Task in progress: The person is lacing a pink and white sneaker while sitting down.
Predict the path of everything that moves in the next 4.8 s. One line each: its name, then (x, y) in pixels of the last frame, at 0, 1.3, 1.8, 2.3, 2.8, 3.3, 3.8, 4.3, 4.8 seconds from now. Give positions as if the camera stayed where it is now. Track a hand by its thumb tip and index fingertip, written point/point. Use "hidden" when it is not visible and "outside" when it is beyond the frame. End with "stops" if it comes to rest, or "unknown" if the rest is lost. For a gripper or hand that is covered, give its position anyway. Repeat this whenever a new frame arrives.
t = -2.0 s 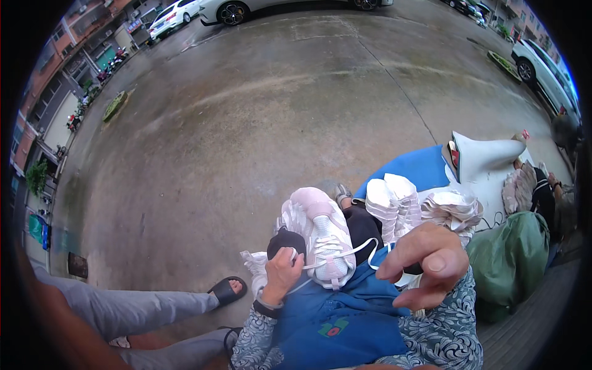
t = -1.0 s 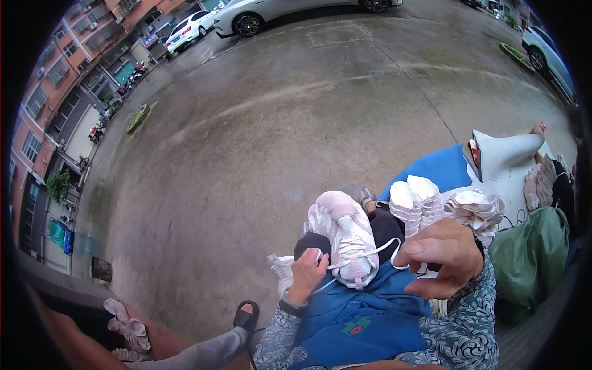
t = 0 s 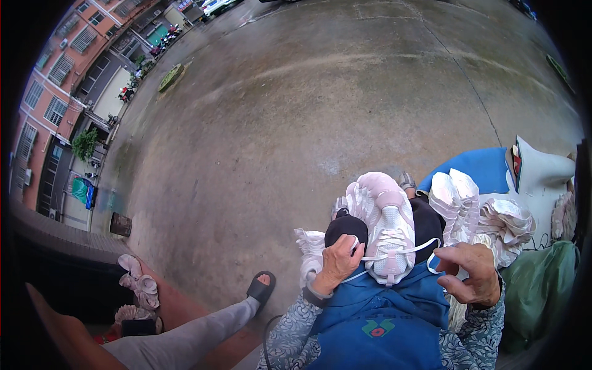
white shoelace: (398, 253) (391, 253) (389, 242) (386, 243) (390, 250) stops
left hand: (363, 243)/(355, 246) (362, 262)/(361, 256) (382, 248)/(379, 240) (374, 245)/(366, 244) (372, 245)/(365, 246) (362, 235)/(361, 244) (372, 238)/(365, 238) stops
right hand: (440, 279)/(438, 253) (426, 253)/(421, 248) (402, 255)/(397, 240) (406, 255)/(403, 237) (420, 251)/(417, 241) (421, 244)/(419, 240) stops

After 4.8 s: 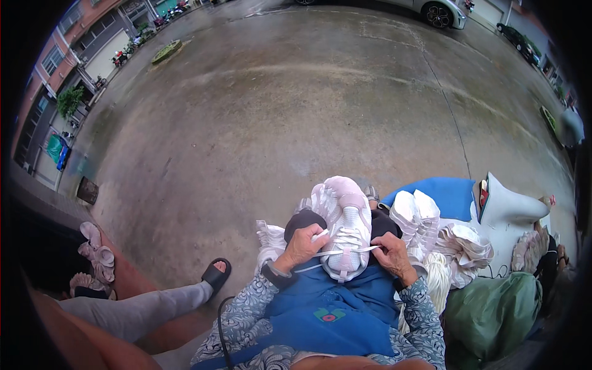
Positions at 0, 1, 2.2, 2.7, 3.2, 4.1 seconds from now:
left hand: (329, 237)/(324, 237) (325, 235)/(321, 239) (215, 220)/(214, 211) (324, 243)/(323, 244) (323, 249)/(321, 249) (325, 249)/(321, 250)
right hand: (377, 247)/(376, 243) (374, 250)/(373, 244) (396, 251)/(391, 245) (382, 257)/(384, 244) (389, 255)/(389, 244) (371, 255)/(373, 249)

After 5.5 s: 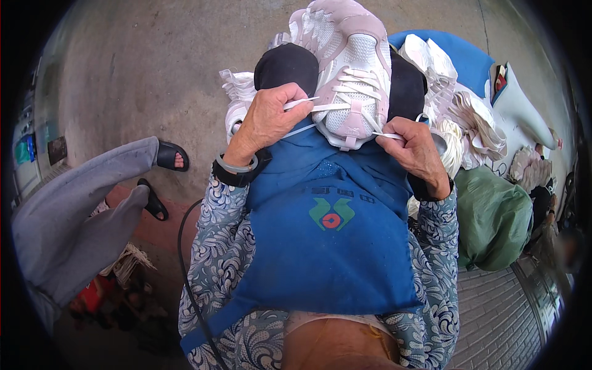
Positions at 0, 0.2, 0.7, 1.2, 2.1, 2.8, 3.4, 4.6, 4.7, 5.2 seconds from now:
left hand: (311, 103)/(305, 106) (311, 102)/(305, 105) (298, 80)/(297, 74) (333, 108)/(330, 98) (339, 102)/(341, 93) (334, 107)/(330, 100) (329, 111)/(328, 103) (306, 114)/(308, 97) (308, 112)/(310, 103) (297, 82)/(295, 78)
right hand: (383, 140)/(389, 135) (384, 142)/(389, 136) (390, 149)/(395, 141) (411, 129)/(413, 127) (410, 125)/(412, 122) (401, 139)/(399, 135) (383, 144)/(387, 135) (385, 116)/(377, 102) (385, 116)/(380, 105) (387, 115)/(385, 109)

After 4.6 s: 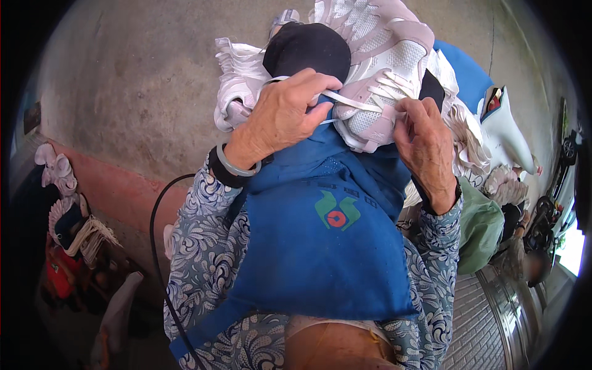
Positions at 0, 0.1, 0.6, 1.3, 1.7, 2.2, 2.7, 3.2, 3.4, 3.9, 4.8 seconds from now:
left hand: (325, 103)/(332, 86) (328, 102)/(334, 92) (328, 67)/(324, 62) (310, 68)/(309, 56) (347, 97)/(352, 84) (338, 63)/(338, 60) (254, 32)/(257, 29) (339, 93)/(340, 86) (345, 88)/(348, 81) (345, 92)/(342, 91) (345, 85)/(339, 79)
right hand: (405, 123)/(402, 107) (406, 122)/(404, 111) (408, 122)/(408, 116) (410, 141)/(416, 131) (435, 127)/(434, 119) (443, 125)/(437, 124) (443, 112)/(437, 110) (402, 146)/(407, 133) (395, 148)/(400, 134) (398, 145)/(399, 138) (418, 130)/(418, 124)

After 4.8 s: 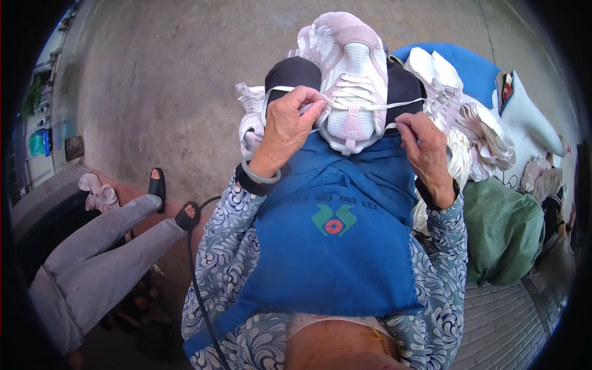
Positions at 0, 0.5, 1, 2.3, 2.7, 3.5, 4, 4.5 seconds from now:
white shoelace: (353, 106) (356, 107) (354, 106) (353, 104) (353, 101) (357, 93) (359, 107) (334, 166)
left hand: (324, 103)/(320, 99) (321, 115)/(324, 96) (325, 115)/(333, 104) (368, 128)/(375, 119) (370, 123)/(375, 116) (376, 117)/(377, 106) (369, 179)/(367, 178) (324, 149)/(328, 173)
right hand: (403, 127)/(401, 122) (403, 127)/(404, 119) (397, 131)/(398, 124) (392, 116)/(393, 121) (385, 116)/(388, 119) (385, 121)/(386, 108) (382, 151)/(382, 122) (304, 245)/(312, 233)

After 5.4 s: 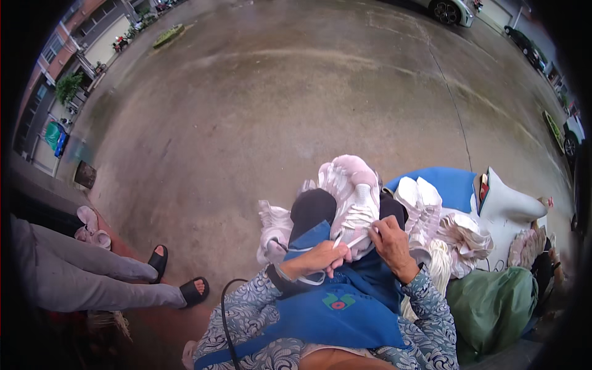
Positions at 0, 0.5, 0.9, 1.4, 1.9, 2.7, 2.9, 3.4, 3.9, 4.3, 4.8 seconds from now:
white shoelace: (353, 239) (349, 242) (354, 257) (354, 258) (358, 243) (357, 254) (351, 246) (349, 257) (352, 253) (359, 264) (354, 244)
left hand: (348, 247)/(347, 259) (335, 248)/(328, 261) (350, 279)/(347, 277) (354, 284)/(353, 284) (339, 220)/(341, 216) (341, 233)/(341, 244) (350, 241)/(355, 249) (346, 260)/(347, 263) (354, 281)/(353, 283) (360, 283)/(359, 291) (351, 249)/(350, 246)
right hand: (373, 231)/(376, 226) (374, 224)/(374, 228) (380, 241)/(382, 241) (351, 250)/(344, 261) (364, 248)/(367, 241) (359, 265)/(365, 263) (335, 273)/(340, 269) (356, 268)/(357, 258) (357, 259)/(360, 257) (355, 248)/(350, 246) (349, 254)/(350, 238)

